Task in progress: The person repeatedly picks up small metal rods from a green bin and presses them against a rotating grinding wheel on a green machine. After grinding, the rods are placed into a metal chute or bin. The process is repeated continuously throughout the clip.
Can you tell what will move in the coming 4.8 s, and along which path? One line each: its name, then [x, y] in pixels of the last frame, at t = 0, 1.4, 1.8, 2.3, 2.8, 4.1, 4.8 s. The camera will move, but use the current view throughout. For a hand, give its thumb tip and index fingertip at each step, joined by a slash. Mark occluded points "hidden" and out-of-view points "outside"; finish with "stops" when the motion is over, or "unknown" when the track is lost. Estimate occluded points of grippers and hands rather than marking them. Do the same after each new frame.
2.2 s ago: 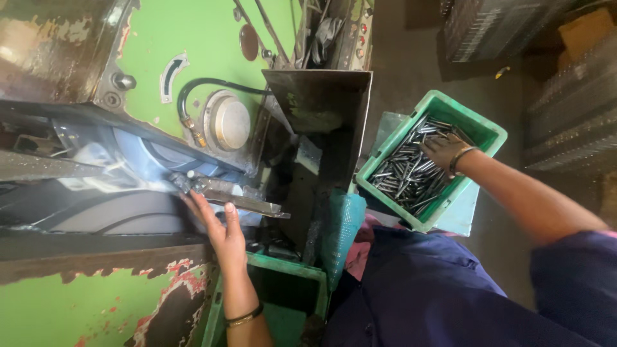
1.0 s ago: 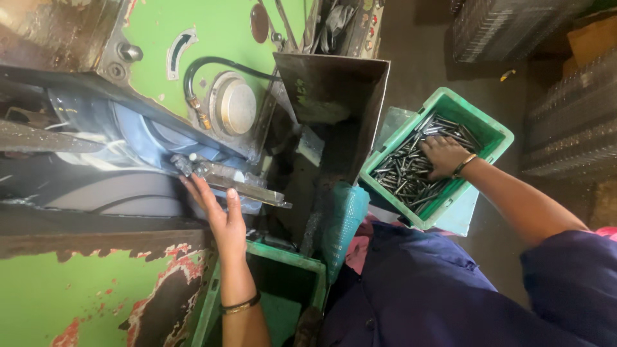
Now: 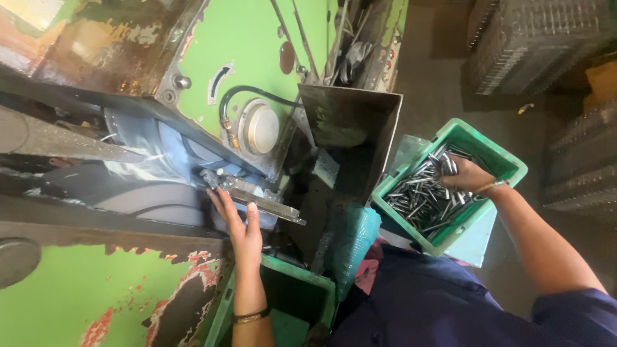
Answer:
bunch of small metal rods: [447, 166] [443, 179] [432, 199] [421, 178] [445, 198] [316, 214] [333, 198]
left hand: [253, 205]/[219, 187] [255, 206]/[220, 187] [252, 206]/[217, 187] [255, 207]/[219, 187] [252, 206]/[215, 188] [288, 222]/[209, 194] [253, 211]/[210, 192]
right hand: [442, 183]/[439, 168] [437, 191]/[437, 174] [434, 217]/[432, 190] [415, 192]/[415, 183] [451, 217]/[442, 197] [306, 216]/[302, 215] [325, 192]/[322, 193]

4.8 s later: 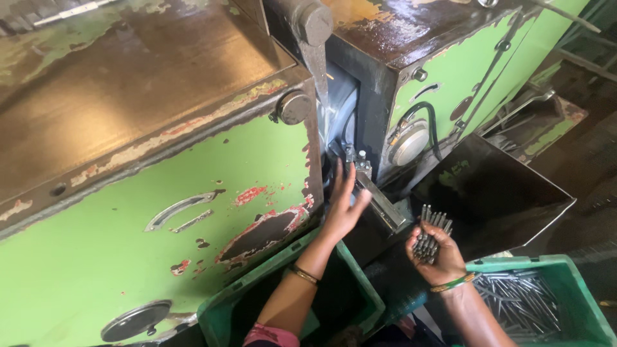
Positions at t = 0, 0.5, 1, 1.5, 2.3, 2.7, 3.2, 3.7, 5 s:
bunch of small metal rods: [431, 234] [426, 244] [418, 243] [420, 243] [430, 242] [419, 242] [423, 240] [429, 235] [418, 237]
left hand: [371, 195]/[350, 160] [372, 197]/[352, 162] [388, 223]/[350, 164] [382, 206]/[352, 164] [376, 199]/[354, 163] [391, 223]/[351, 161] [368, 191]/[354, 164] [384, 213]/[352, 162] [374, 197]/[351, 162]
right hand: [428, 225]/[424, 224] [423, 241]/[414, 243] [410, 231]/[405, 236] [415, 231]/[412, 235] [428, 234]/[420, 233] [412, 236]/[407, 235] [421, 229]/[412, 226] [424, 225]/[420, 215] [418, 225]/[409, 220]

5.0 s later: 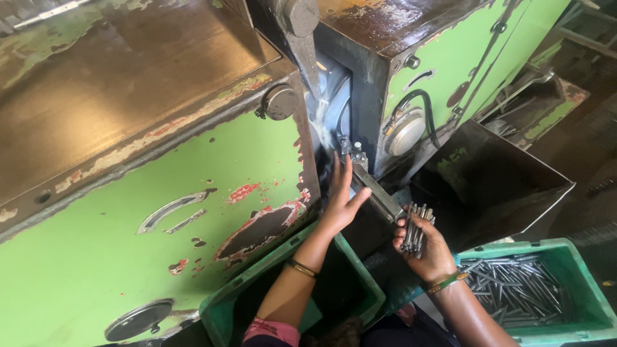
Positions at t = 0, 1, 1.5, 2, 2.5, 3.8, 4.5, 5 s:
left hand: [370, 190]/[345, 155] [370, 191]/[346, 155] [384, 215]/[343, 155] [362, 182]/[346, 154] [380, 203]/[346, 154] [369, 187]/[348, 153] [378, 197]/[348, 154] [367, 185]/[349, 154]
right hand: [416, 217]/[407, 212] [420, 216]/[414, 215] [407, 225]/[398, 215] [418, 215]/[412, 210] [422, 217]/[422, 205] [417, 218]/[408, 206] [420, 222]/[409, 209] [413, 221]/[411, 220]

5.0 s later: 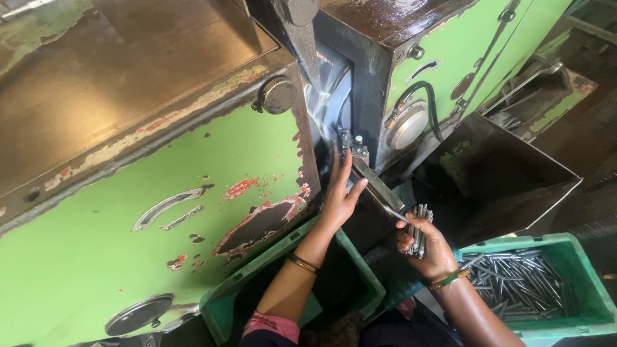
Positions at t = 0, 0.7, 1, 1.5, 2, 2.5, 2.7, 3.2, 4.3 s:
left hand: [366, 181]/[348, 150] [362, 176]/[347, 149] [385, 210]/[343, 150] [372, 188]/[346, 150] [379, 196]/[345, 149] [364, 180]/[346, 149] [379, 195]/[344, 151] [376, 192]/[347, 149] [380, 203]/[344, 150]
right hand: [413, 217]/[411, 217] [417, 213]/[411, 209] [420, 212]/[414, 203] [420, 212]/[415, 212] [410, 217]/[398, 220] [417, 215]/[407, 202] [412, 217]/[405, 205] [413, 217]/[405, 200] [408, 223]/[402, 223]

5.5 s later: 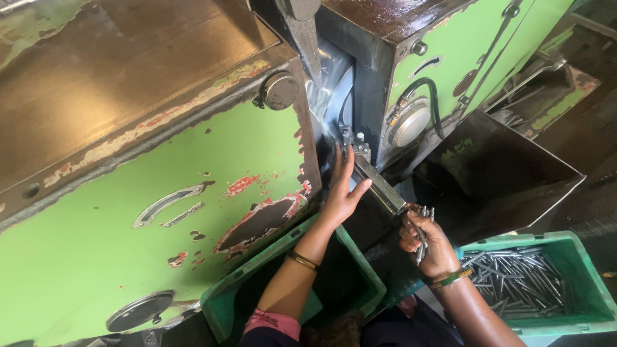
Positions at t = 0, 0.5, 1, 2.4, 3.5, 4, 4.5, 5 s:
left hand: [370, 182]/[347, 146] [385, 204]/[346, 147] [375, 184]/[347, 145] [386, 206]/[347, 146] [374, 185]/[348, 146] [375, 184]/[347, 145] [375, 187]/[347, 146] [386, 208]/[344, 146]
right hand: [414, 213]/[407, 209] [411, 215]/[404, 218] [413, 213]/[410, 199] [414, 211]/[400, 206] [423, 207]/[414, 195] [411, 224]/[400, 197] stops

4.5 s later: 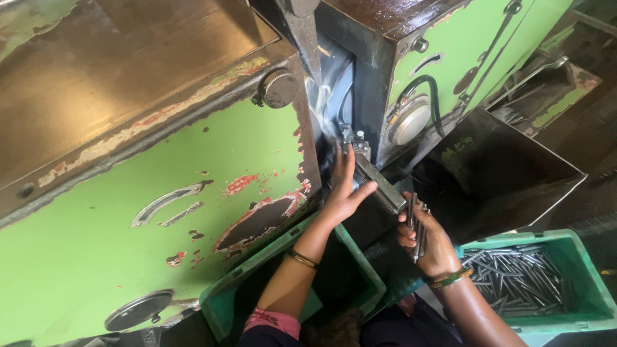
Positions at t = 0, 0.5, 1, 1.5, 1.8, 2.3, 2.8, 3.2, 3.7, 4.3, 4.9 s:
left hand: [375, 185]/[348, 144] [387, 206]/[345, 144] [373, 182]/[348, 144] [383, 201]/[346, 145] [371, 180]/[347, 144] [388, 207]/[346, 144] [374, 183]/[348, 144] [368, 175]/[348, 143] [375, 183]/[348, 143] [387, 206]/[346, 144] [370, 179]/[348, 145]
right hand: [419, 208]/[406, 194] [413, 211]/[403, 194] [415, 211]/[405, 204] [411, 216]/[407, 217] [416, 210]/[411, 207] [416, 208]/[404, 193] [418, 208]/[410, 201] [413, 210]/[408, 221] [421, 206]/[409, 206] [411, 215]/[402, 196] [419, 207]/[412, 212]

